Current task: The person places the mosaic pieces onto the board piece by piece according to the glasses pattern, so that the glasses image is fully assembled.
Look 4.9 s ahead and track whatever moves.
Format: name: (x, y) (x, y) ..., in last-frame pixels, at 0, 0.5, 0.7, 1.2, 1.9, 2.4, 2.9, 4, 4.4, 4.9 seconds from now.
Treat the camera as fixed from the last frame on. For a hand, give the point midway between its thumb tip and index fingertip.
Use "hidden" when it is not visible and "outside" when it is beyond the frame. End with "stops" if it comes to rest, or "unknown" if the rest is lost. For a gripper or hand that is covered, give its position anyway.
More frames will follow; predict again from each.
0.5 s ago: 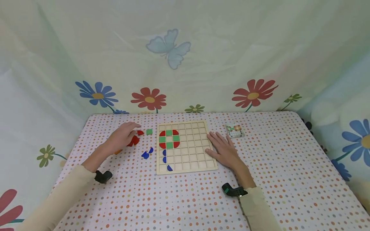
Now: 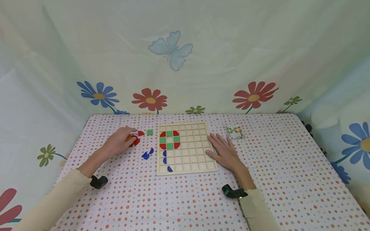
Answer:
green square mosaic piece: (150, 133) (150, 133) (150, 131) (150, 131) (149, 131) (175, 134) (184, 139) stops
left hand: (144, 135) (157, 131) (158, 132) (159, 133) (158, 132) (185, 135) (193, 141) (191, 140) (188, 140) (141, 142)

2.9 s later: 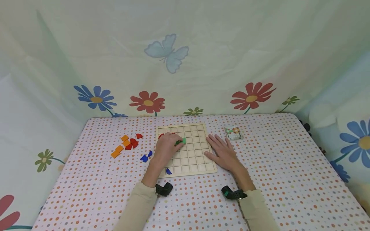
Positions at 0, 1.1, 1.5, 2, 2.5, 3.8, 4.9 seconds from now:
orange square mosaic piece: (115, 154) (115, 154) (115, 154) (115, 154) (115, 154) (113, 154) (163, 148)
left hand: (192, 143) (190, 141) (187, 141) (140, 145) (123, 151) (122, 155) (174, 147)

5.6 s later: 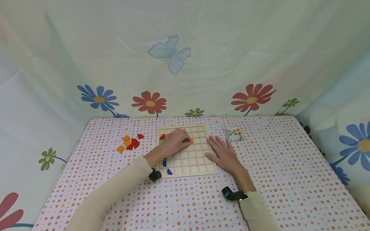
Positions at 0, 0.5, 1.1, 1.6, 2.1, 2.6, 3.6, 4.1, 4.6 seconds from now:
red quarter-circle mosaic piece: (129, 148) (129, 148) (129, 148) (129, 148) (129, 148) (131, 146) (133, 148) (133, 152) (136, 154)
left hand: (199, 144) (198, 144) (184, 158) (144, 153) (139, 151) (140, 153) (140, 152) (141, 155) (145, 156)

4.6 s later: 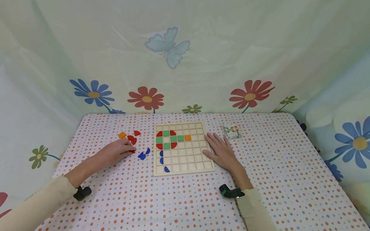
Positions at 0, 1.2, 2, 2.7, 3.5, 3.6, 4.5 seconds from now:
red quarter-circle mosaic piece: (132, 151) (189, 146) stops
left hand: (142, 153) (198, 148) (198, 147) (183, 149) (137, 157) (129, 152) (126, 144)

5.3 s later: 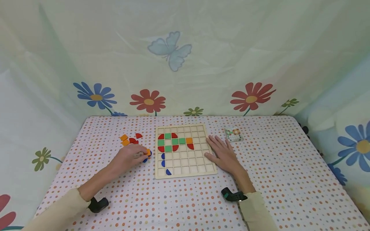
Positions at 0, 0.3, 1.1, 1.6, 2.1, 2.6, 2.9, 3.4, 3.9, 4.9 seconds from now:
orange square mosaic piece: (148, 152) (170, 151) (199, 146) stops
left hand: (157, 157) (177, 156) (207, 150) (206, 150) (207, 150) (205, 150) (196, 153) (169, 173) (142, 147) (140, 143)

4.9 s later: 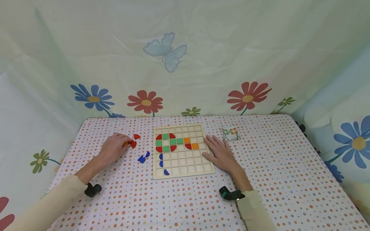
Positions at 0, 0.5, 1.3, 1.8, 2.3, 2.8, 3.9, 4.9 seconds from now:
red quarter-circle mosaic piece: (130, 142) (131, 139) (168, 137) (174, 138) (174, 139) (175, 140) (196, 139) (201, 146)
left hand: (138, 143) (141, 141) (179, 140) (185, 138) (185, 138) (184, 140) (206, 140) (214, 144)

